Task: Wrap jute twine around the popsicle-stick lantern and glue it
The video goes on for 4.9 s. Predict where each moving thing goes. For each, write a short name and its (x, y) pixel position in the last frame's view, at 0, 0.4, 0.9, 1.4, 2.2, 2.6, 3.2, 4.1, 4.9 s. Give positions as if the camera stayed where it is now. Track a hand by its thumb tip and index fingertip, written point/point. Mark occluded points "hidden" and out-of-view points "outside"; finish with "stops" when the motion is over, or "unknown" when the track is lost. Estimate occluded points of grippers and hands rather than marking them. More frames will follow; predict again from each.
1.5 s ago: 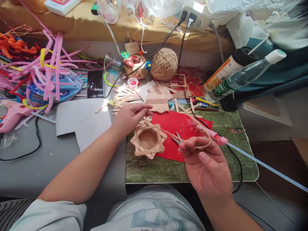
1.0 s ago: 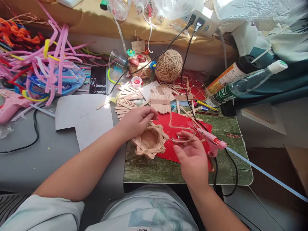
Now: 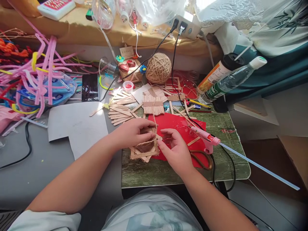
popsicle-stick lantern: (145, 144) (144, 146) (144, 146) (144, 146) (145, 146) (145, 147) (144, 148) (146, 151) (147, 152)
piece of jute twine: (156, 130) (155, 129) (153, 127) (154, 128) (166, 128) (161, 119) (160, 125) (154, 132) (156, 128)
left hand: (154, 135)/(156, 127) (154, 134)/(156, 128) (153, 129)/(158, 129) (152, 129)/(156, 131) (152, 130)/(154, 131) (153, 130)/(155, 130) (153, 130)/(154, 131) (151, 131)/(152, 133) (151, 131)/(151, 134)
right hand: (158, 141)/(160, 133) (155, 138)/(156, 132) (153, 131)/(156, 131) (158, 134)/(156, 130) (176, 115)/(171, 121) (175, 127)/(176, 126) (154, 135)/(158, 138) (157, 137)/(160, 140) (155, 137)/(160, 140)

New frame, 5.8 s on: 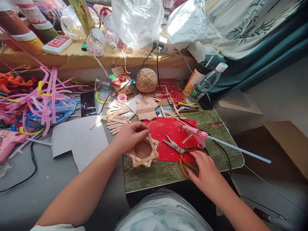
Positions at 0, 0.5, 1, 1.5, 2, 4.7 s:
popsicle-stick lantern: (142, 151) (143, 150) (143, 151) (143, 151) (144, 151) (144, 157)
piece of jute twine: (151, 123) (150, 123) (152, 122) (151, 122) (152, 123) (148, 136)
orange-handled scissors: (183, 153) (187, 153) (174, 143) (169, 142) (167, 145) (176, 155)
pink hot glue gun: (196, 133) (196, 133) (196, 133) (196, 133) (196, 133) (172, 131)
left hand: (150, 131)/(148, 132) (149, 130)/(148, 130) (148, 128)/(149, 129) (148, 129)/(149, 130) (148, 128)/(149, 130) (153, 141)/(151, 135)
right hand: (191, 166)/(189, 154) (191, 163)/(192, 153) (179, 155)/(179, 148) (175, 153)/(178, 148) (172, 155)/(177, 151) (172, 138)/(175, 141)

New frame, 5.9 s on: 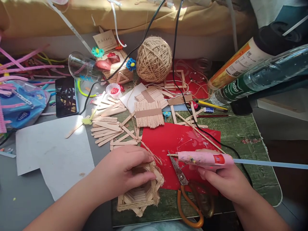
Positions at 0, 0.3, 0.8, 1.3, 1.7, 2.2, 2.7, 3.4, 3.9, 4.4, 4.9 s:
popsicle-stick lantern: (140, 189) (139, 191) (139, 194) (138, 184) (138, 184) (138, 184) (138, 184) (140, 185) (149, 186) (132, 220) (147, 194)
piece of jute twine: (152, 154) (152, 154) (153, 155) (152, 154) (152, 154) (152, 154) (152, 154) (152, 154) (159, 160) (167, 179) (158, 170)
pink hot glue gun: (205, 160) (212, 156) (208, 155) (232, 153) (225, 152) (225, 152) (225, 152) (229, 151) (239, 156) (249, 165) (245, 163)
left hand: (154, 176)/(152, 165) (153, 177)/(156, 165) (149, 178)/(153, 177) (129, 151)/(128, 162) (142, 157)/(140, 161) (128, 141)/(138, 142) (138, 152)/(144, 151) (152, 158)/(148, 161) (149, 211)/(161, 164) outside/(133, 187) (137, 195)/(148, 177)
right hand: (196, 167)/(190, 166) (201, 165)/(195, 164) (199, 163)/(193, 158) (214, 159)/(212, 155) (210, 155)/(207, 151) unknown

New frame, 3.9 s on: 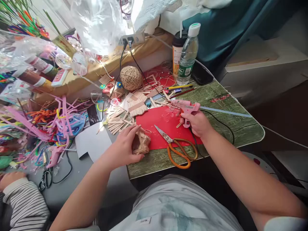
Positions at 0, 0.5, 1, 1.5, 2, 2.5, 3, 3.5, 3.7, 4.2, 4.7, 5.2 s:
popsicle-stick lantern: (141, 143) (126, 148) (139, 146) stops
piece of jute twine: (146, 130) (146, 133) (141, 130) (135, 128) (134, 129) stops
pink hot glue gun: (186, 107) (187, 108) (186, 108) (181, 113) (150, 144) (144, 148) (143, 150) (142, 151) (142, 153) stops
left hand: (142, 155)/(140, 126) (112, 150)/(125, 135) (128, 139)/(138, 137) (126, 140)/(127, 137) (131, 139)/(134, 138) (130, 137)/(133, 137) (130, 139)/(133, 139) stops
right hand: (180, 114)/(179, 112) (182, 115)/(180, 113) (181, 115)/(179, 113) (175, 122)/(173, 119) (148, 152)/(141, 143) (145, 154)/(146, 156) (145, 153)/(146, 156) (145, 157)/(144, 154) (146, 157)/(144, 154) (155, 157)/(144, 154) (157, 156)/(148, 157) (158, 155)/(149, 157)

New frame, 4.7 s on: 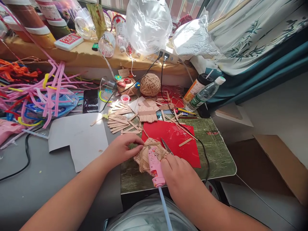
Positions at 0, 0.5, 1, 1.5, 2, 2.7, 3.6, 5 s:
pink hot glue gun: (155, 167) (157, 166) (159, 166) (166, 164) (200, 146) (205, 145) (206, 145) (205, 141)
left hand: (142, 146)/(144, 146) (142, 146)/(144, 146) (142, 146)/(144, 146) (142, 147)/(144, 147) (141, 147)/(145, 147) (149, 151)/(157, 138) (126, 136)/(125, 137) (144, 131)/(139, 130)
right hand: (172, 172)/(164, 171) (174, 171)/(166, 172) (177, 171)/(169, 173) (173, 168)/(172, 170) (194, 149)/(190, 147) (202, 149)/(197, 143) (202, 148)/(197, 144) (203, 145)/(200, 146)

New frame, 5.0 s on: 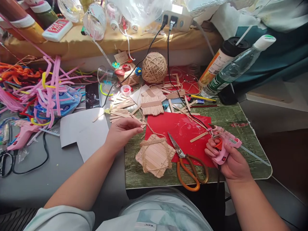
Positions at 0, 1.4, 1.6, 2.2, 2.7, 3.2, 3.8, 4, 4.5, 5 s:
pink hot glue gun: (225, 139) (165, 170) (162, 170) (167, 168) (176, 169) (239, 141) stops
left hand: (143, 129)/(138, 127) (149, 138)/(146, 138) (149, 139)/(147, 138) (149, 140)/(147, 138) (135, 128)/(135, 136) (125, 137)/(122, 141) (134, 126)/(131, 128) (124, 116)/(125, 129) (141, 136)/(145, 135) (148, 149)/(158, 147)
right hand: (223, 143)/(218, 144) (179, 172)/(168, 166) (177, 171)/(166, 164) (181, 171)/(176, 171) (185, 172)/(181, 173) (226, 142)/(226, 140) (230, 142)/(228, 140) stops

